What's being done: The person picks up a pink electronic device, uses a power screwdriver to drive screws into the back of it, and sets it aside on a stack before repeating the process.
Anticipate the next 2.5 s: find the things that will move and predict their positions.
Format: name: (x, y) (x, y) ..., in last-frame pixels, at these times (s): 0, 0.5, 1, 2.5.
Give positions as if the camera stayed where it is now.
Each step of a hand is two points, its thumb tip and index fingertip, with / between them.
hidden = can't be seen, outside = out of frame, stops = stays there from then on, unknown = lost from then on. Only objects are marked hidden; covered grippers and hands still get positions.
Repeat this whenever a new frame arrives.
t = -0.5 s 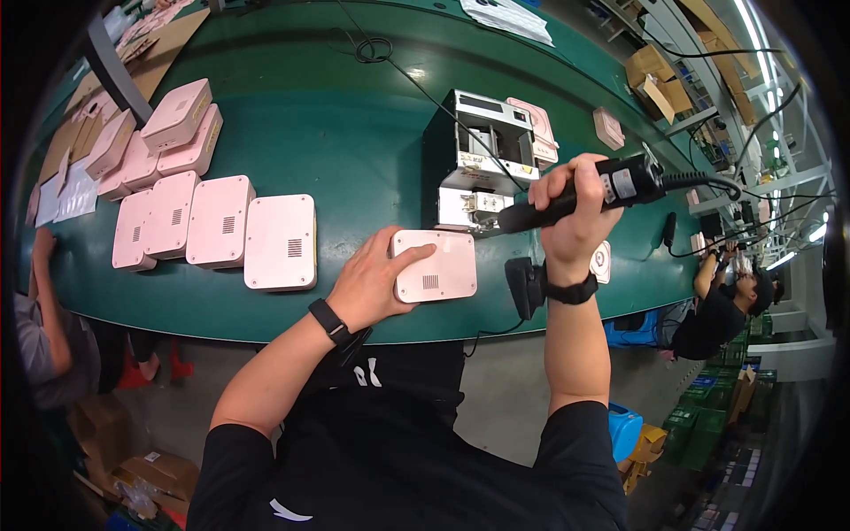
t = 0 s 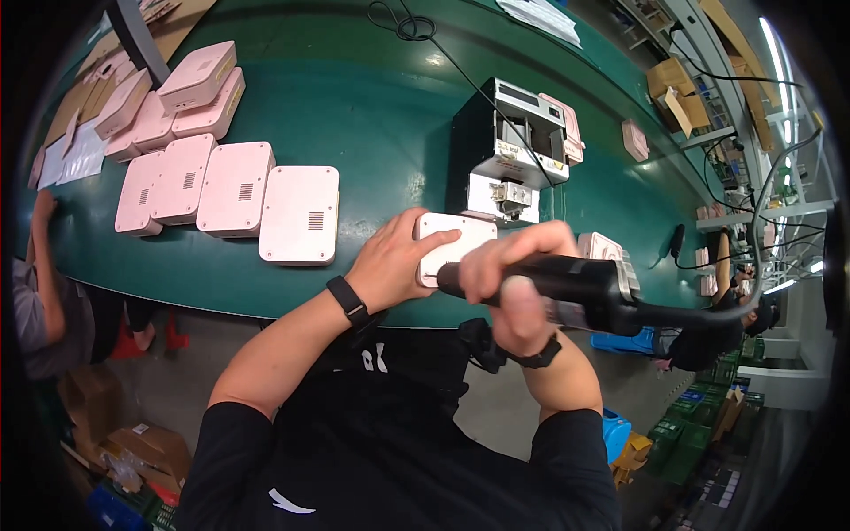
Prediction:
black power screwdriver: (545, 287) (484, 269) (672, 343) (386, 251)
pink square electronic device: (456, 248) (475, 248) (416, 235) (484, 68)
left hand: (436, 281)/(456, 233) (430, 268)/(435, 230) (377, 244)/(392, 236) (408, 333)/(397, 298)
right hand: (514, 287)/(521, 250) (435, 270)/(465, 240) (685, 341)/(673, 321) (567, 256)/(618, 266)

